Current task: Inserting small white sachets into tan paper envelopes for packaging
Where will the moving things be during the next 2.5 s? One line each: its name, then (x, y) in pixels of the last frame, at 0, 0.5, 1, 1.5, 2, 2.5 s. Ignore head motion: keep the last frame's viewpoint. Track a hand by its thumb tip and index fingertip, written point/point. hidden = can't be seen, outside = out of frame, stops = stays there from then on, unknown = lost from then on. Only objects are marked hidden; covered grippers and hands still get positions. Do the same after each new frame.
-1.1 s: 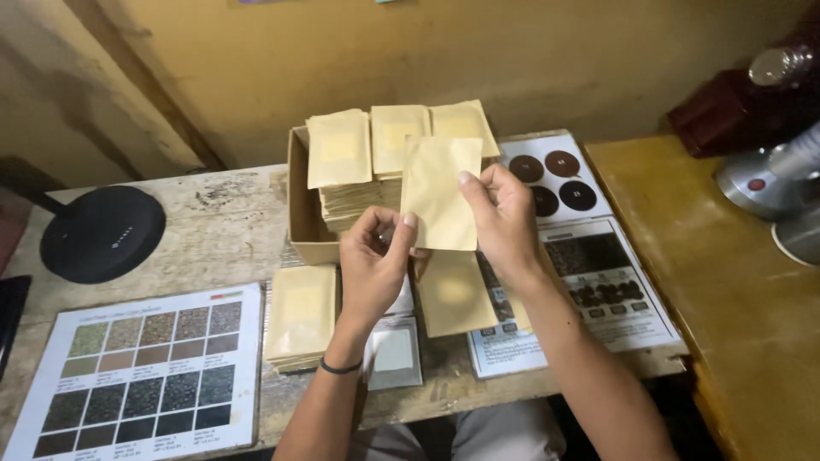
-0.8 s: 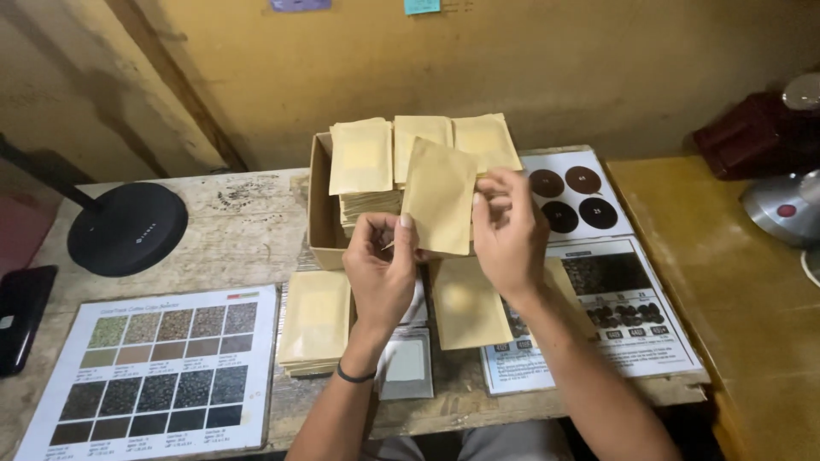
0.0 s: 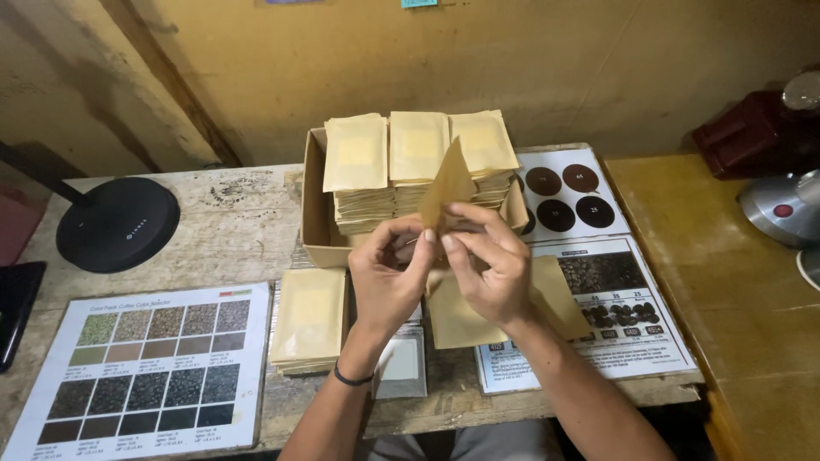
tan paper envelope: (447, 187) (419, 211) (423, 216) (418, 199) (428, 211) (424, 203)
left hand: (429, 233)/(426, 224) (444, 240)/(442, 235) (441, 239)/(440, 238) (445, 246)/(440, 247) (367, 203)/(371, 200) (365, 205)/(369, 211)
right hand: (446, 235)/(440, 239) (450, 234)/(438, 210) (448, 250)/(438, 213) (447, 238)/(446, 231) (475, 224)/(471, 214) (482, 210)/(471, 221)

